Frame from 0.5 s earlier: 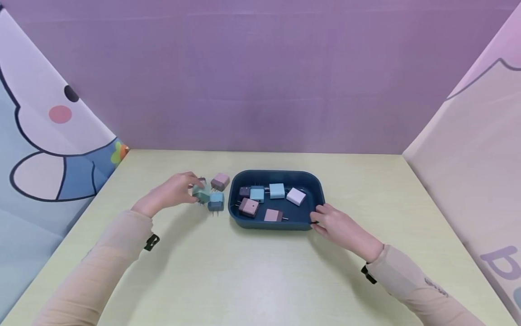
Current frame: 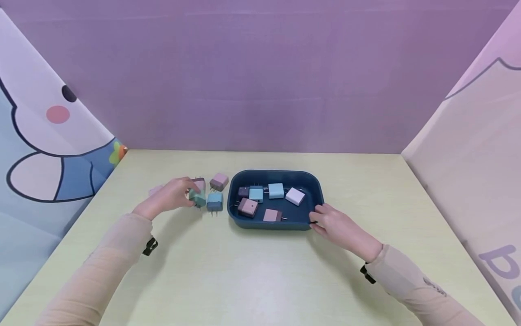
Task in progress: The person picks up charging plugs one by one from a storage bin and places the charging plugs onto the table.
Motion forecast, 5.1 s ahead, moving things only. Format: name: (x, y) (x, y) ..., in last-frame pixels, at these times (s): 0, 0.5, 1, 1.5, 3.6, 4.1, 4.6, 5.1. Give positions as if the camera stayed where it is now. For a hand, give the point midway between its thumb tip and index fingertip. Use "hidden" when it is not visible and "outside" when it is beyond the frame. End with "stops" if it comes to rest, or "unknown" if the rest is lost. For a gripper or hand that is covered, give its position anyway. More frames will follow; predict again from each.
left hand: (194, 199) (195, 201) (195, 202) (193, 203) (199, 199) (210, 192) (226, 188) (244, 186)

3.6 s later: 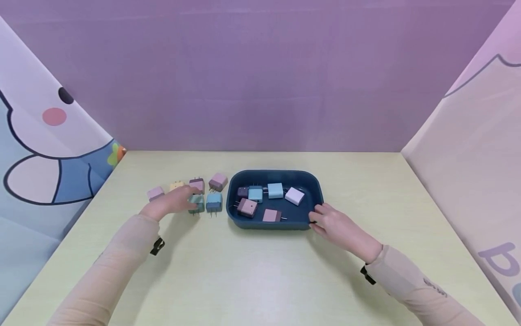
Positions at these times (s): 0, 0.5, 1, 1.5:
left hand: (198, 200) (208, 192) (225, 188) (243, 186)

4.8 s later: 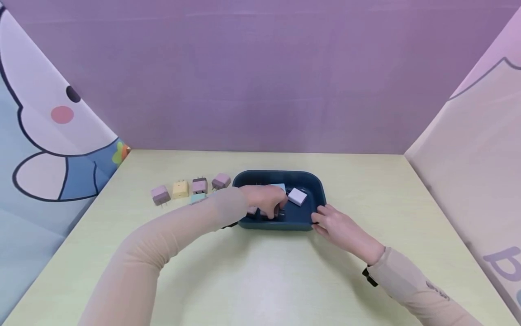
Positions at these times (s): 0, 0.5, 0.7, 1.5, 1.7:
pink and dark purple charging plug: (271, 212) (268, 207) (266, 204) (251, 202) (245, 200)
left hand: (275, 214) (271, 208) (269, 206) (255, 204) (251, 203)

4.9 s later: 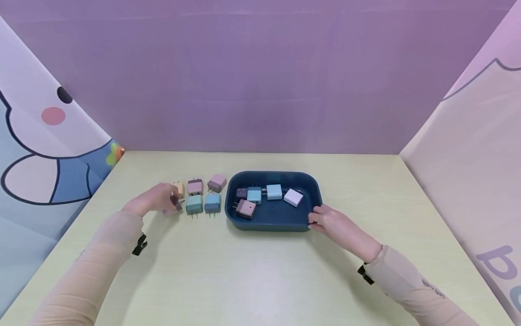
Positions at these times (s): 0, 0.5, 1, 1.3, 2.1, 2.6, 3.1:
left hand: (174, 205) (173, 208) (174, 209) (174, 209) (185, 196) (195, 188) (208, 182)

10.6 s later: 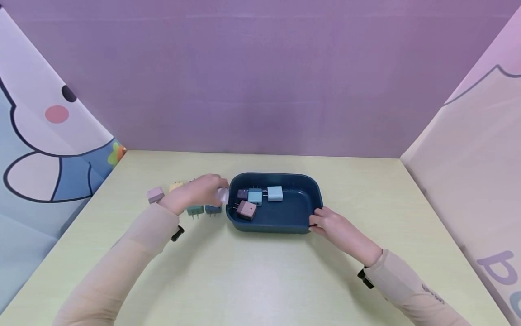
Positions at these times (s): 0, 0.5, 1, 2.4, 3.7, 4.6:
pale lavender charging plug: (222, 196) (207, 196) (189, 197) (155, 204) (150, 215) (148, 219)
left hand: (223, 196) (208, 196) (190, 198) (157, 204) (152, 215) (162, 205)

